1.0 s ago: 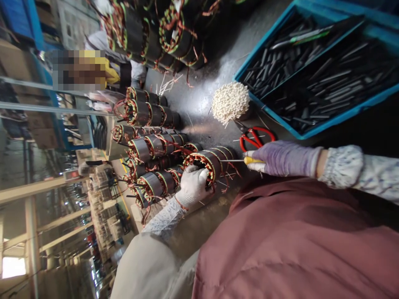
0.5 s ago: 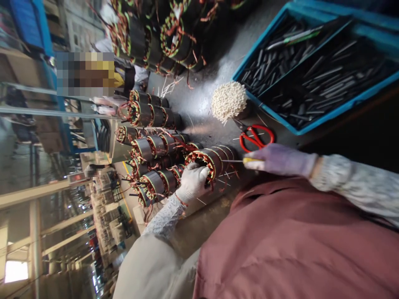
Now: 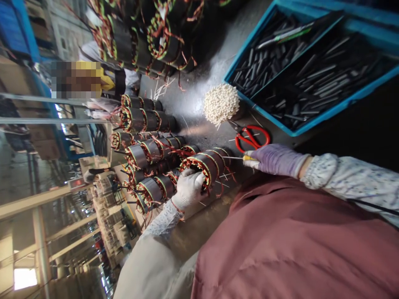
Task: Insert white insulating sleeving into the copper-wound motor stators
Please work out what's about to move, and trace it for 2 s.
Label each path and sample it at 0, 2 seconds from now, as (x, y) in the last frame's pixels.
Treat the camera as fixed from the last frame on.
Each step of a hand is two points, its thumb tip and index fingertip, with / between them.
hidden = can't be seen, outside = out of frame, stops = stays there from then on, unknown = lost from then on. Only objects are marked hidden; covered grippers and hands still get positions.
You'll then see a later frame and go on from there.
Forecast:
right hand: (245, 160)/(247, 158) (248, 165)/(251, 165)

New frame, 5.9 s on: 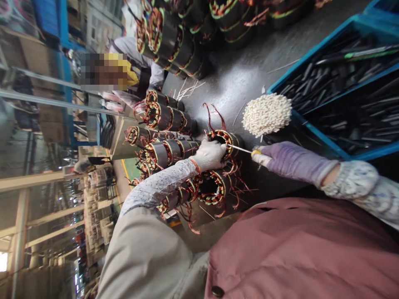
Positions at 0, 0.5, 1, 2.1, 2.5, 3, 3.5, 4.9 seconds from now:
yellow-handled awl: (256, 153) (257, 154) (258, 155) (258, 165) (257, 162) (232, 152) (256, 157) hidden
left hand: (225, 163)/(223, 151) (221, 159)/(222, 150) (223, 160)/(222, 149) (223, 160)/(219, 151) (224, 159)/(220, 150) (216, 159)/(216, 150) (216, 158)/(214, 150) (214, 161)/(214, 154)

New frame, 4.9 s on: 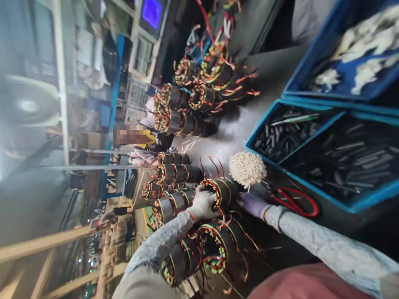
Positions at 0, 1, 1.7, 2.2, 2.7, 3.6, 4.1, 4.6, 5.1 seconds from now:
yellow-handled awl: hidden hidden hidden (296, 224) (274, 217) (231, 186) (228, 183) (219, 186) (220, 179)
short stack of copper-wound stators: (218, 194) (205, 193) stops
stack of copper-wound stators: (204, 98) (201, 103) (215, 126) (210, 158) (211, 157) (209, 164) (210, 163) (210, 163) (214, 163)
left hand: (217, 210)/(217, 201) (203, 112)/(198, 97) (207, 140)/(209, 132) (197, 166)/(199, 165) (211, 167)/(208, 162) (200, 178)/(209, 166) (208, 176)/(211, 171) (207, 175)/(212, 171) (209, 178)/(212, 175)

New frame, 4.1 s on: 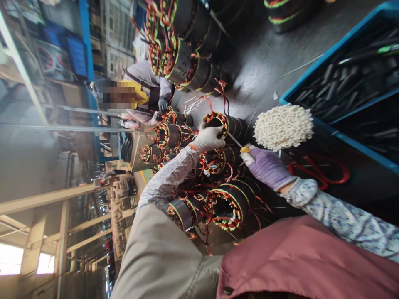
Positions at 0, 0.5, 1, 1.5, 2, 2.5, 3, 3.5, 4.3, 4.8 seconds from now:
yellow-handled awl: (245, 150) (237, 153) (236, 146) (257, 159) (252, 157) (247, 148) (248, 157) (264, 155) stops
stack of copper-wound stators: (223, 127) (223, 127) (227, 127) (229, 125) (229, 124) (229, 123) (229, 124) (232, 122) stops
left hand: (221, 142)/(224, 137) (220, 141)/(225, 137) (222, 144)/(225, 142) (230, 146)/(232, 135) (228, 141)/(229, 135) (229, 142)/(228, 134) (228, 144)/(228, 136) (227, 143)/(229, 136) (228, 142)/(230, 133) (228, 143)/(231, 132)
right hand: (241, 154)/(240, 155) (235, 148)/(236, 159) (233, 149)/(236, 146) (253, 160)/(253, 160) (248, 158)/(249, 159) (242, 151)/(243, 156) (246, 157)/(246, 158) (261, 156)/(261, 158) stops

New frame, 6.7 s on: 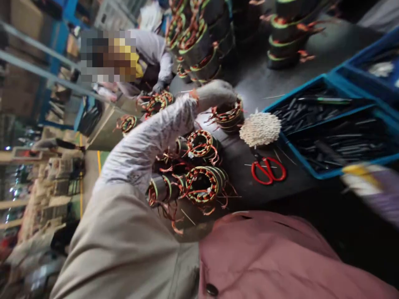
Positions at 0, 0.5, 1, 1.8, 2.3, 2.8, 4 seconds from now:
tall stack of copper-wound stators: (206, 184) (206, 184) (210, 183) (217, 186) (222, 189) (225, 188) (225, 191)
left hand: (233, 103)/(233, 104) (207, 248)/(217, 237) (221, 196)/(214, 182) (183, 224)/(193, 215) (228, 194)/(224, 189) (216, 250)/(221, 217) (237, 206)/(235, 190)

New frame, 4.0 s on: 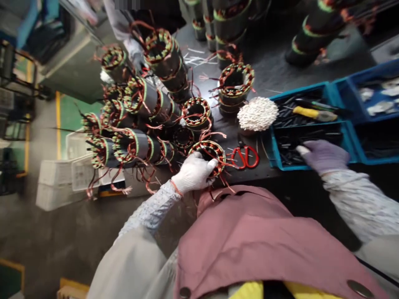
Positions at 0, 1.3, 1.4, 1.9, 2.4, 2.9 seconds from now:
thin black insulating sleeve: hidden (218, 162) (218, 163) (229, 166) stops
left hand: (212, 177)/(214, 165) (209, 176)/(212, 163) (208, 176)/(212, 163) (205, 176)/(206, 165) (202, 176)/(205, 166) (201, 175)/(202, 166)
right hand: (296, 149)/(297, 149) (220, 163)/(216, 164) (221, 163)/(217, 164) (287, 144)/(293, 147) unknown

